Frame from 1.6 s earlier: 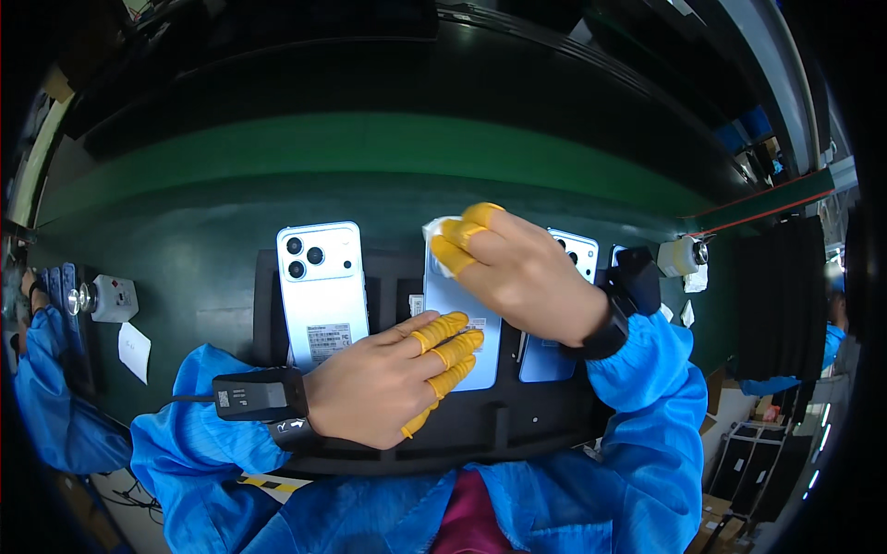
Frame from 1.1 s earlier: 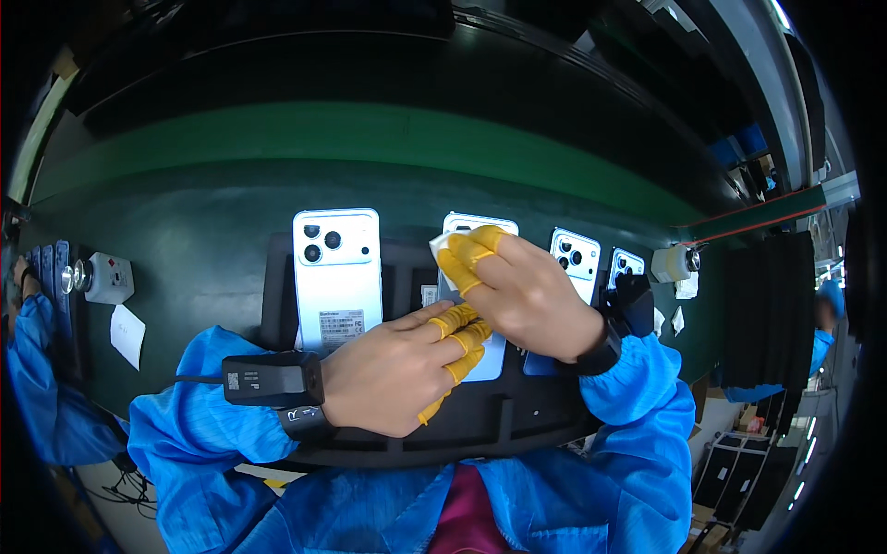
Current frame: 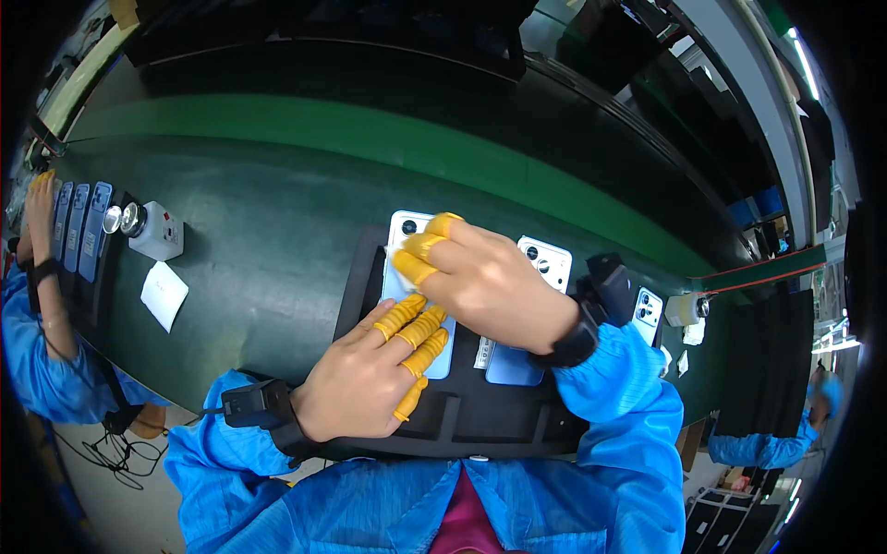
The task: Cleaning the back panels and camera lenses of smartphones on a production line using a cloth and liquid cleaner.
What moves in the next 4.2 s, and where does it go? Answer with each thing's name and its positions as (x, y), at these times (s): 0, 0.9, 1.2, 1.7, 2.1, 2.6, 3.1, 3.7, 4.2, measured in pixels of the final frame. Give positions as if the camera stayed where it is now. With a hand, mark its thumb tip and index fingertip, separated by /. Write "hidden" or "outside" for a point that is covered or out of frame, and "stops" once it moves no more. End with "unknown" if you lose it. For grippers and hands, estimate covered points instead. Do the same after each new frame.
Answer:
light blue smartphone: (417, 294) (417, 294) (417, 294) (405, 275) (479, 363) (370, 354) (405, 335) (463, 397) (484, 441)
light blue smartphone: (524, 313) (524, 313) (524, 313) (524, 313) (524, 313) (524, 313) (524, 313) (524, 313) (507, 290)
light blue smartphone: (642, 332) (642, 332) (642, 332) (636, 346) (672, 441) (671, 382) (679, 357) (643, 404) (649, 407)
small white cleaning cloth: (399, 263) (795, 126) (802, 149) hidden hidden hidden hidden hidden hidden
left hand: (412, 380)/(440, 341) (394, 364)/(428, 331) (388, 360)/(426, 325) (428, 208)/(378, 169) (485, 335)/(496, 236) (254, 308)/(268, 229) (306, 266)/(381, 262) (424, 272)/(382, 184) (542, 243)/(494, 182)
right hand: (429, 286)/(424, 273) (801, 135)/(796, 120) (804, 183)/(806, 152) (638, 282)/(673, 260) (621, 436)/(712, 400) (705, 365)/(699, 345) (693, 338)/(674, 323) (618, 308)/(659, 278) (597, 292)/(656, 239)

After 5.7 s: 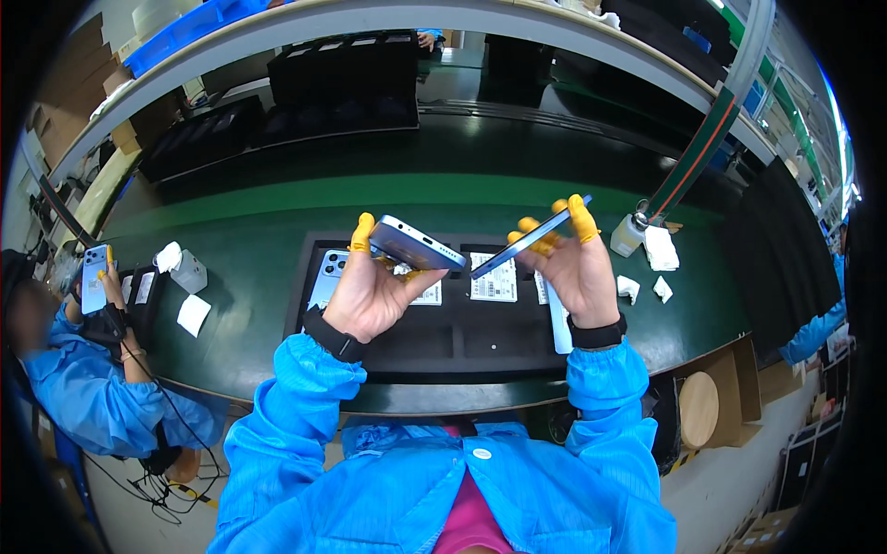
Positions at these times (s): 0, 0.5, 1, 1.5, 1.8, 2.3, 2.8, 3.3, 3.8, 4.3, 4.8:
light blue smartphone: (327, 284) (327, 284) (327, 284) (383, 168) (530, 154) stops
light blue smartphone: (417, 245) (419, 296) (415, 311) (435, 183) (560, 153) stops
light blue smartphone: (531, 237) (497, 298) (497, 313) (488, 171) (610, 167) stops
light blue smartphone: (561, 307) (561, 307) (561, 307) (539, 190) (604, 152) stops
black foam tray: (457, 305) (457, 305) (452, 303) (466, 158) (596, 173) stops
black foam tray: hidden hidden (345, 116) (345, 116) (340, 127) (340, 152) (435, 246) (444, 281) (452, 308) stops
light blue smartphone: hidden hidden hidden hidden hidden (287, 132) (326, 235) (337, 258) (343, 292) stops
light blue smartphone: hidden hidden hidden hidden hidden (313, 139) (383, 241) (402, 267) (408, 298) (410, 297) (414, 303)
light blue smartphone: hidden hidden hidden hidden hidden (354, 142) (457, 245) (476, 278) (487, 305) (492, 304) (497, 309)
light blue smartphone: hidden hidden hidden hidden hidden (403, 140) (545, 241) (551, 279) (565, 299) (559, 296) (559, 295)
left hand: (369, 215)/(412, 234) (449, 285)/(403, 235) (295, 332)/(284, 305) (353, 186)/(344, 167) (363, 145)/(366, 121) (345, 179)/(351, 163) (491, 290)/(493, 278) (382, 279)/(354, 247) (280, 332)/(271, 302) (287, 332)/(276, 304) (288, 330)/(278, 308)
right hand: (574, 204)/(550, 207) (470, 284)/(506, 247) (597, 324)/(613, 318) (573, 184)/(582, 181) (574, 205)/(576, 178) (618, 279)/(622, 255) (598, 286)/(590, 266) (584, 302)/(598, 284) (593, 321)/(600, 289) (592, 331)/(602, 298) (594, 336)/(602, 302)

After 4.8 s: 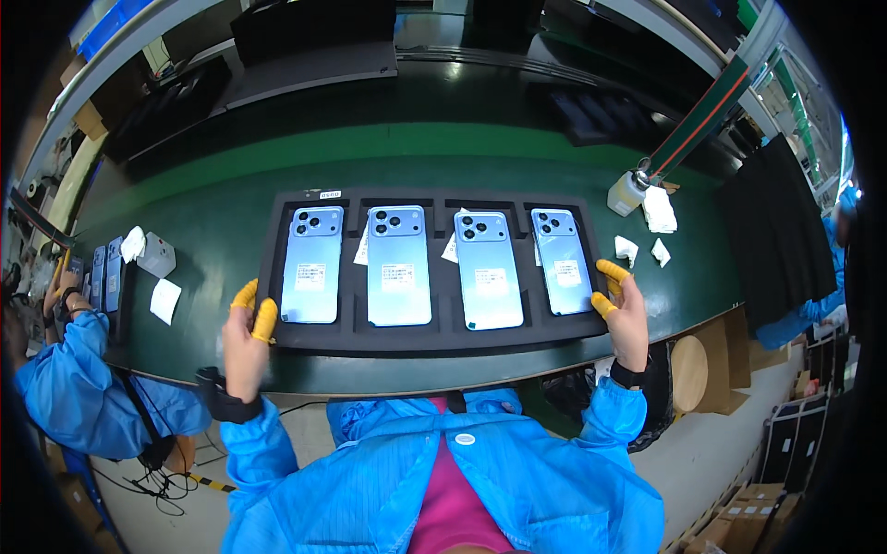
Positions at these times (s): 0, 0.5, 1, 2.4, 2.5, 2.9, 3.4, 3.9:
black foam tray: (441, 270) (437, 290) (432, 284) stops
light blue smartphone: (312, 265) (304, 283) (303, 286) (310, 287) (311, 287) (311, 239) (307, 232) (307, 232)
light blue smartphone: (398, 266) (392, 285) (392, 286) (394, 284) (394, 284) (394, 284) (395, 284) (394, 229)
light blue smartphone: (488, 270) (487, 289) (488, 284) (484, 281) (484, 281) (484, 281) (486, 281) (475, 222)
light blue smartphone: (561, 260) (573, 276) (576, 277) (561, 278) (562, 278) (552, 228) stops
left hand: (264, 305)/(252, 280) (244, 254)/(255, 226) (226, 249)/(245, 224) (338, 232)/(325, 221) (340, 231)/(325, 221) (352, 178)/(329, 171) (417, 241)/(403, 226) (410, 172)/(401, 159)
right hand: (592, 300)/(600, 264) (592, 259)/(604, 226) (602, 248)/(610, 222) (538, 244)/(547, 226) (537, 245)/(548, 225) (512, 187)/(527, 167) (449, 257)/(466, 218) (489, 193)/(505, 168)

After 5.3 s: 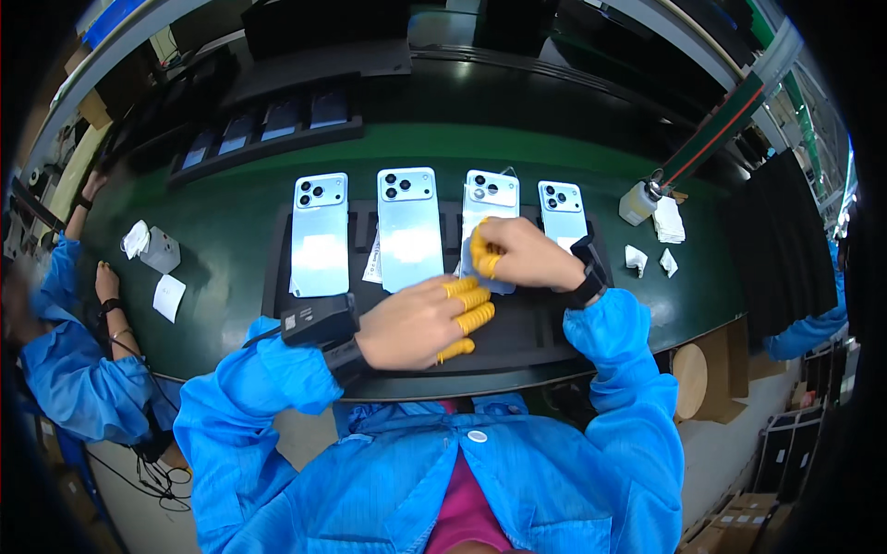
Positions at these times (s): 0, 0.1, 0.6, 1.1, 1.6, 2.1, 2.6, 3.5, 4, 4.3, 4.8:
clear protective plastic films: (491, 215) (489, 215) (489, 216) (435, 180) (421, 236) (330, 250) (326, 252) (342, 230) (382, 123) (759, 248) (612, 391)
left hand: (470, 353)/(491, 318) (467, 350)/(488, 320) (474, 356)/(498, 311) (479, 375)/(491, 310) (417, 357)/(415, 297) (410, 402)/(412, 342) (351, 390)/(346, 347) (295, 260)/(291, 243) (361, 335)/(327, 270) (344, 329)/(319, 265) (317, 319)/(296, 269)
right hand: (477, 272)/(478, 258) (481, 276)/(483, 261) (485, 270)/(482, 261) (401, 256)/(397, 237) (416, 239)/(414, 244) (303, 298)/(305, 265) (315, 279)/(314, 264) (321, 271)/(333, 253) (414, 126)/(415, 121) (775, 277)/(787, 267) (588, 405)/(592, 403)

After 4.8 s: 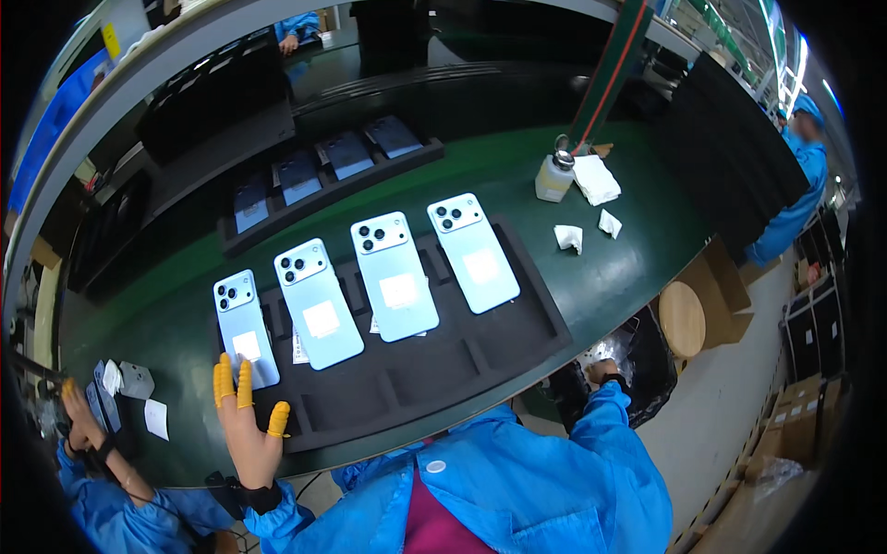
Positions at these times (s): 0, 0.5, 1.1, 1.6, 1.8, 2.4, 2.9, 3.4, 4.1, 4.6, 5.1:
crumpled white wipe: (568, 238) (568, 238) (576, 227) (585, 168) (556, 160) (402, 221) (372, 243) (352, 237) (347, 289) (311, 258) (252, 299)
left hand: (279, 405)/(244, 368) (264, 397)/(228, 368) (267, 401)/(236, 374) (122, 349)/(91, 318) (165, 264)/(142, 204) (436, 364)/(449, 315) (416, 372)/(423, 336) (396, 381)/(405, 338) (369, 391)/(380, 350) (325, 395)/(336, 348) (243, 410)/(270, 377)
right hand: (589, 376)/(593, 372) (631, 262)/(634, 242) (599, 228)/(581, 223) (595, 186)/(591, 172) (571, 172)/(561, 164) (433, 239)/(418, 224) (409, 269)/(397, 251) (392, 260)/(379, 245) (390, 304)/(380, 293) (365, 263)/(352, 259) (285, 309)/(272, 301)

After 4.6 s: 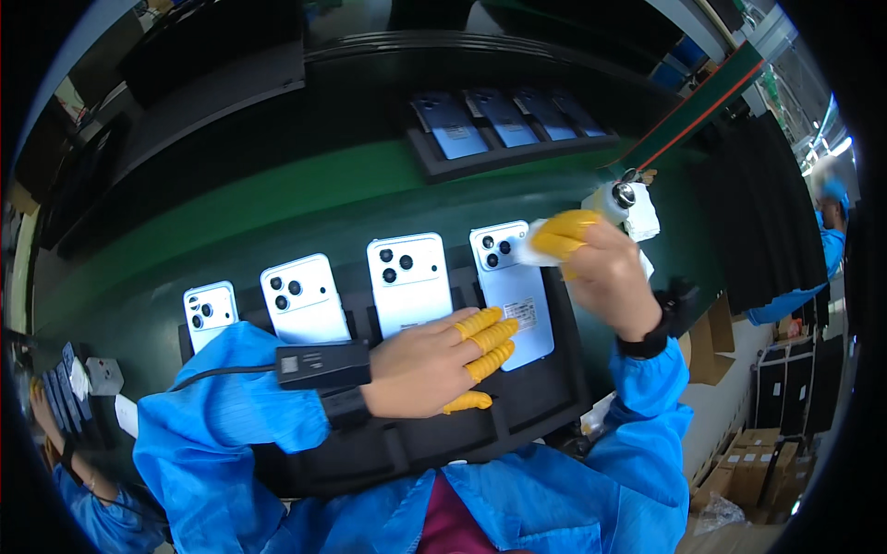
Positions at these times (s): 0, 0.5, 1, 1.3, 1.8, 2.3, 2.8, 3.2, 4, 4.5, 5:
crumpled white wipe: (534, 247) (427, 276) (398, 257) (383, 312) (229, 290) (241, 303) (262, 343) (162, 311) (182, 297) (547, 287) (544, 322)
left hand: (484, 398)/(504, 345) (346, 406)/(399, 369) (333, 398)/(383, 366) (328, 397)/(371, 367) (264, 399)/(288, 364) (273, 410)/(290, 371) (277, 406)/(287, 369) (224, 406)/(217, 368) (216, 403)/(220, 369) (204, 396)/(210, 365) (207, 398)/(209, 368)
right hand: (567, 263)/(558, 255) (452, 291)/(435, 277) (445, 270)/(436, 266) (424, 327)/(411, 316) (262, 295)/(253, 294) (290, 328)/(275, 325) (311, 347)/(294, 338) (180, 309)/(178, 306) (209, 293)/(199, 291) (574, 304)/(569, 279) outside

